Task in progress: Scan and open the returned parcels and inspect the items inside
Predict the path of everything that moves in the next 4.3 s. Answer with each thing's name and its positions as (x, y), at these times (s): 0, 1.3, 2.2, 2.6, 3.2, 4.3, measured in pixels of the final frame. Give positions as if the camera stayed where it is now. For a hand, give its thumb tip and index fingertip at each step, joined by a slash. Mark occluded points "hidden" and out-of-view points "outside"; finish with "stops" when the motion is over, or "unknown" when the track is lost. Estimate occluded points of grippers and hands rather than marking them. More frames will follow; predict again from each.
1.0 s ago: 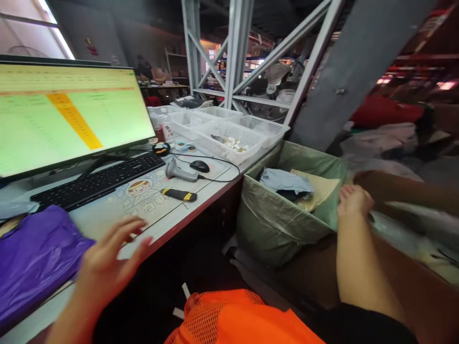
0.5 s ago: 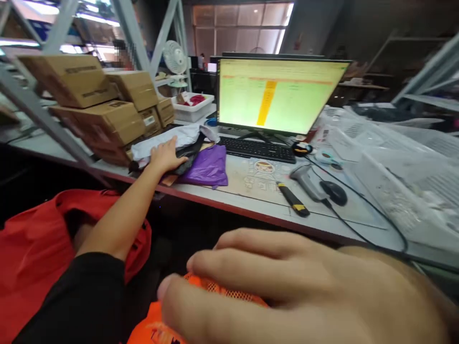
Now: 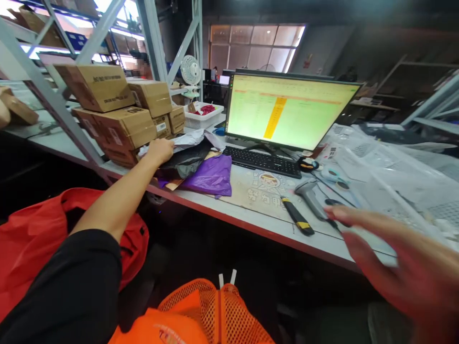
white courier bag with red lettering: (179, 140) (246, 178) (221, 181) (221, 181) (222, 180) (279, 118)
gray barcode scanner: (311, 198) (293, 198) (321, 183) (324, 195) stops
yellow and black utility knife: (297, 215) (297, 215) (297, 215) (297, 215) (297, 215) (315, 202)
left hand: (173, 148)/(170, 150) (226, 177)/(227, 186) (206, 182)/(207, 187) (205, 182)/(206, 188) (205, 181)/(206, 189) (226, 171)/(231, 167)
right hand: (339, 239)/(331, 217) (295, 214)/(293, 213) (292, 178)/(295, 174) (278, 176)/(282, 175) (283, 178)/(286, 168) (315, 207)/(310, 199)

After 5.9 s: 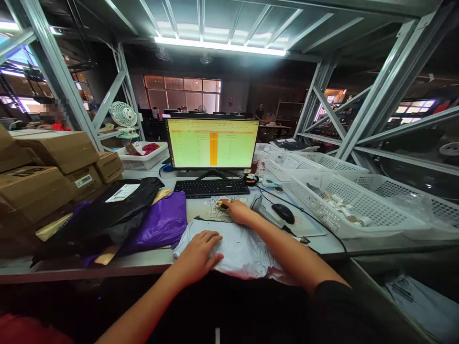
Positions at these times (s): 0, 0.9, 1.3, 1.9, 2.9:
yellow and black utility knife: (224, 205) (234, 215) stops
left hand: (219, 257)/(223, 244) (223, 247)/(216, 250) (221, 257)/(214, 258) (223, 251)/(215, 243) (221, 257)/(213, 261)
right hand: (228, 210)/(221, 203) (208, 237)/(205, 221) (209, 232)/(205, 222) (215, 232)/(207, 223) (197, 226)/(191, 223)

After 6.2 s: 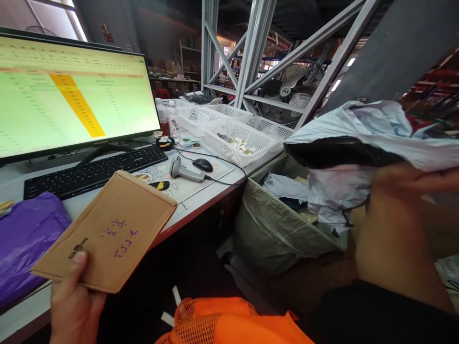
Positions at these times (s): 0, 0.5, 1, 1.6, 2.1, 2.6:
gray barcode scanner: (184, 171) (184, 171) (181, 168) (174, 172) (184, 170) (184, 170)
flat brown cardboard box: (108, 231) (109, 224) (87, 211) (122, 238) (113, 228) (118, 249)
left hand: (97, 245)/(75, 233) (79, 243)/(72, 235) (70, 236)/(44, 234) (122, 273)/(132, 255) (88, 250)/(76, 244) unknown

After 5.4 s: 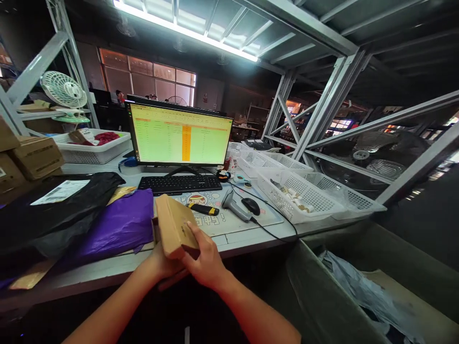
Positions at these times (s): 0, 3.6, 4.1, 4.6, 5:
yellow and white translucent pouch: hidden (152, 229) (157, 219) (162, 208) (183, 192)
left hand: (192, 250)/(195, 245) (145, 234)/(150, 223) unknown
right hand: (176, 254)/(186, 223) (333, 232)/(331, 235) unknown

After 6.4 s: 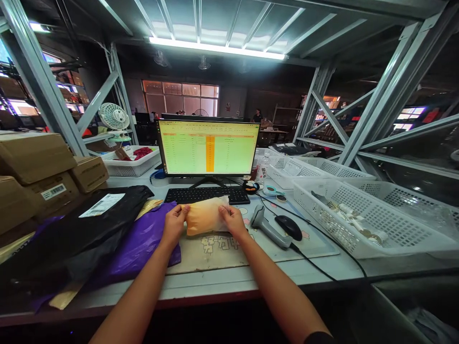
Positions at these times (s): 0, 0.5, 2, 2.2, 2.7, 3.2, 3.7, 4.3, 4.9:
yellow and white translucent pouch: (207, 216) (208, 214) (206, 217) (206, 236) (207, 240) (196, 229) (199, 229) (198, 232) (200, 235)
left hand: (191, 205)/(190, 211) (190, 204)/(187, 206) (184, 201)/(187, 208) (199, 213)/(202, 219) (200, 212)/(200, 215) (188, 204)/(186, 210) (193, 205)/(190, 211) (194, 208)/(192, 211) (199, 213)/(200, 215)
right hand: (218, 207)/(217, 213) (220, 206)/(218, 211) (221, 206)/(221, 207) (215, 214)/(215, 215) (217, 205)/(215, 208) (207, 207)/(209, 212) (212, 208)/(207, 209) (208, 212)/(206, 214) (211, 222)/(204, 213)

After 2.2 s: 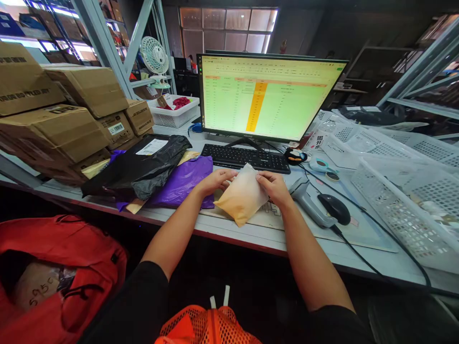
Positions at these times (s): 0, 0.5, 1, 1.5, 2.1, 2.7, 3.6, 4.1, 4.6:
yellow and white translucent pouch: (242, 195) (243, 198) (232, 186) (235, 187) (234, 189) (235, 192) (246, 178) (240, 174) (225, 166)
beige oval pad: hidden hidden hidden hidden hidden hidden (253, 173) (253, 172) (318, 153)
left hand: (238, 172)/(238, 179) (239, 171)/(237, 174) (227, 161)/(224, 167) (233, 163)/(228, 169) (234, 166)/(231, 169) (238, 173)/(238, 174) (233, 164)/(230, 174) (219, 158)/(218, 166) (207, 155)/(209, 163)
right hand: (255, 177)/(253, 178) (259, 168)/(255, 171) (247, 168)/(248, 174) (253, 170)/(246, 170) (248, 173)/(245, 174) (247, 183)/(242, 173) (263, 166)/(262, 167) (260, 169)/(263, 177) (330, 154)/(325, 158)

